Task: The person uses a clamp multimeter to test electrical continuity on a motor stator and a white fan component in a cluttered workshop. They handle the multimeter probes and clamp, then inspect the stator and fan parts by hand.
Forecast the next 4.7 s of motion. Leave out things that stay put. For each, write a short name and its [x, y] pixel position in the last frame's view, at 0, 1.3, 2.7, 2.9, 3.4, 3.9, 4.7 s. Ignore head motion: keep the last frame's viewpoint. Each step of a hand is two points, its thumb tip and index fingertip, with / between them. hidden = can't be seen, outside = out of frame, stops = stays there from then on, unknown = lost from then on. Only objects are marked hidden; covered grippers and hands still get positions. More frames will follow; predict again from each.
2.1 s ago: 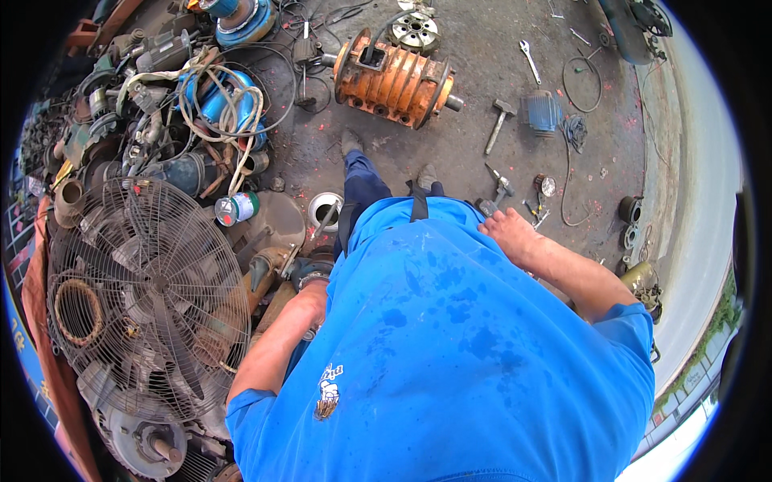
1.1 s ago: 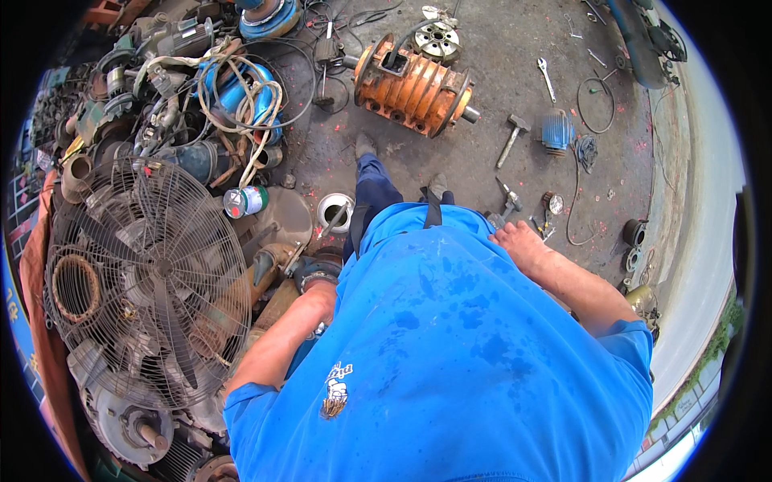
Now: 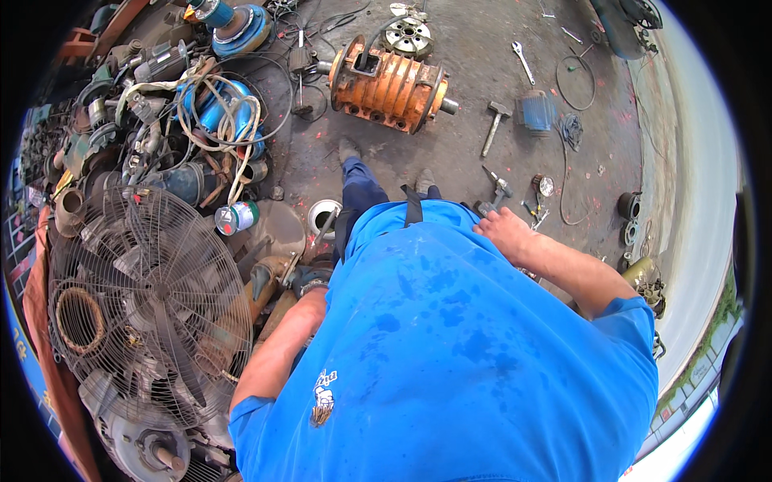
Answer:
right hand: [491, 249]/[485, 235] [495, 247]/[487, 231] [518, 251]/[512, 236] [529, 262]/[523, 248] [563, 160]/[563, 145] [601, 117]/[600, 123] outside

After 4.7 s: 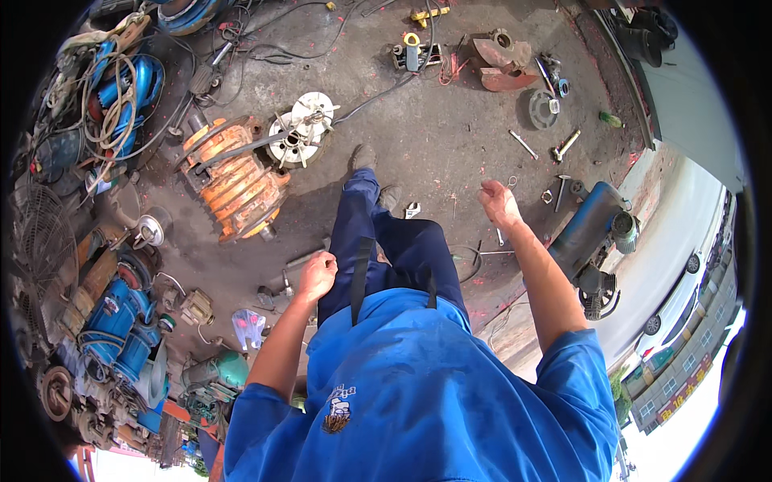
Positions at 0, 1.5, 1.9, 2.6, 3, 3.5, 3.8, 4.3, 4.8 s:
yellow and gray clamp multimeter: [413, 53] [407, 89] [373, 134] [346, 166] [350, 165] [348, 139] [338, 161] [314, 165] [306, 159]
red and black test leads: hidden hidden hidden [374, 184] [388, 183] [378, 183] [352, 196] [309, 199] [303, 191]
left hand: [333, 262]/[332, 259] [409, 130]/[388, 109] [388, 153]/[374, 144] [359, 194]/[363, 173] [372, 176]/[383, 170] [382, 191]/[380, 192] [347, 198]/[352, 198] [310, 204]/[314, 202] [307, 195]/[313, 195]
right hand: [479, 193]/[484, 184] [401, 98]/[402, 71] [377, 143]/[365, 126] [347, 180]/[337, 172] [354, 165]/[337, 168] [346, 142]/[337, 148] [340, 160]/[328, 170] [308, 169]/[304, 169] [301, 158]/[296, 160]

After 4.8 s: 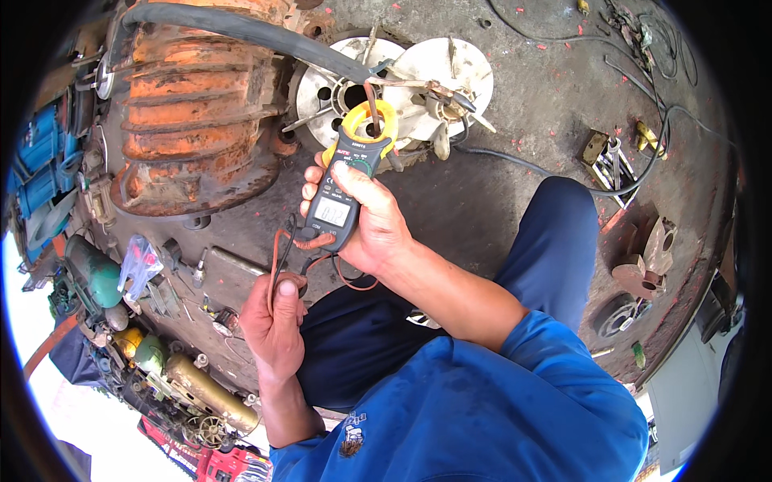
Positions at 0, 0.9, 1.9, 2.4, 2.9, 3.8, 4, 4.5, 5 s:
yellow and gray clamp multimeter: [350, 175] [345, 174] [340, 156] [340, 158] [330, 156] [343, 162] [349, 169] [347, 187] [380, 234]
red and black test leads: [281, 255] [276, 272] [250, 260] [241, 253] [230, 248] [247, 243] [251, 249] [283, 268] [344, 317]
left hand: [282, 280]/[296, 282] [280, 278]/[286, 280] [227, 291]/[232, 269] [215, 283]/[223, 264] [211, 280]/[220, 265] [231, 265]/[240, 254] [235, 267]/[246, 256] [266, 280]/[272, 270] [356, 335]/[351, 327]
right hand: [339, 168]/[323, 158] [347, 232]/[309, 172] [333, 196]/[306, 151] [334, 153]/[314, 139] [333, 154]/[309, 139] [341, 172]/[326, 149] [344, 182]/[332, 158] [342, 196]/[328, 182] [370, 259]/[360, 226]

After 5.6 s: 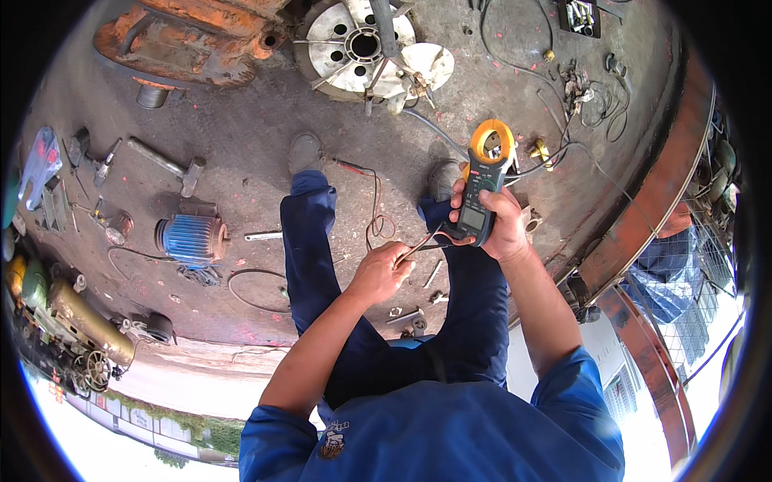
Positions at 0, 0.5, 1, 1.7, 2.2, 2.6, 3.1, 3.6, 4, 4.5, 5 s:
yellow and gray clamp multimeter: [482, 183] [471, 184] [422, 156] [422, 140] [416, 140] [417, 140] [416, 140] [418, 141] [418, 145] [435, 179] [497, 233]
red and black test leads: [398, 247] [444, 230] [423, 215] [426, 199] [420, 195] [419, 196] [419, 194] [420, 196] [423, 198] [441, 223] [491, 279]
left hand: [413, 266]/[407, 261] [446, 244]/[451, 236] [444, 220]/[439, 211] [453, 213]/[432, 198] [441, 205]/[432, 196] [441, 207]/[433, 197] [441, 204]/[435, 196] [443, 206]/[436, 197] [445, 205]/[438, 197] [459, 231]/[456, 226] [511, 294]/[508, 287]
right hand: [481, 194]/[462, 177] [472, 188]/[453, 181] [424, 144]/[403, 157] [427, 128]/[405, 139] [431, 119]/[397, 133] [431, 121]/[395, 134] [424, 122]/[397, 134] [419, 133]/[400, 141] [417, 141]/[398, 146] [431, 189]/[422, 185] [491, 237]/[484, 230]

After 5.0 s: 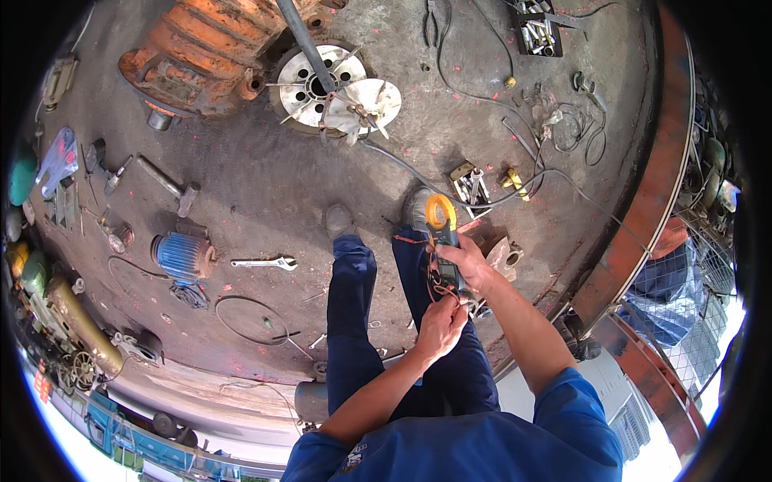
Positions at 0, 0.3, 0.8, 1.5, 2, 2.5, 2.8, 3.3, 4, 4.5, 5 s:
yellow and gray clamp multimeter: [445, 245] [453, 242] [488, 72] [476, 44] [386, 61] [373, 69] [370, 69] [369, 75] stops
red and black test leads: [444, 293] [474, 312] [541, 211] [557, 119] [497, 62] [483, 62] [483, 63] [481, 69] [432, 101] [457, 86] [461, 82]
left hand: [466, 308]/[463, 301] [496, 335]/[493, 316] [558, 228]/[551, 222] [583, 118]/[578, 113] [526, 51]/[520, 49] [509, 55]/[504, 52] [509, 56]/[505, 53] [506, 62]/[502, 59] [426, 107]/[431, 104] [401, 107]/[402, 104] [405, 104]/[405, 103]
right hand: [437, 248]/[433, 244] [447, 253]/[443, 234] [486, 84]/[469, 75] [476, 47]/[462, 51] [378, 65]/[382, 72] [363, 72]/[369, 79] [359, 74]/[366, 80] [359, 80]/[364, 86] [360, 81]/[367, 87] [359, 78]/[364, 84] [358, 80]/[360, 86]

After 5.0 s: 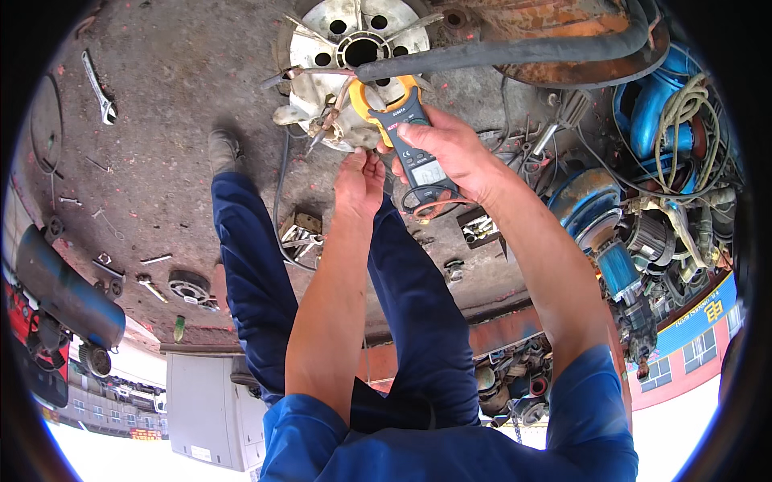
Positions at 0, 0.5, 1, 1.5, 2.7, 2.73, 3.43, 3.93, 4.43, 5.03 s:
yellow and gray clamp multimeter: [405, 136] [403, 133] [397, 127] [399, 126] [406, 120] [406, 121] [430, 183] [432, 350] outside outside
red and black test leads: [416, 207] [415, 205] [419, 201] [422, 197] [425, 198] [425, 198] [457, 248] [456, 403] outside outside
left hand: [362, 150]/[364, 151] [363, 148]/[365, 151] [362, 149]/[362, 153] [361, 147]/[362, 150] [362, 147]/[361, 150] [361, 146]/[361, 150] [362, 147]/[363, 150] [361, 223]/[357, 218] [253, 343]/[247, 320] [126, 369]/[125, 350]
right hand: [400, 128]/[386, 123] [394, 126]/[382, 119] [392, 118]/[376, 115] [395, 113]/[374, 113] [396, 115]/[389, 111] [396, 116]/[389, 112] [426, 186]/[407, 173] [438, 366]/[401, 333] outside outside

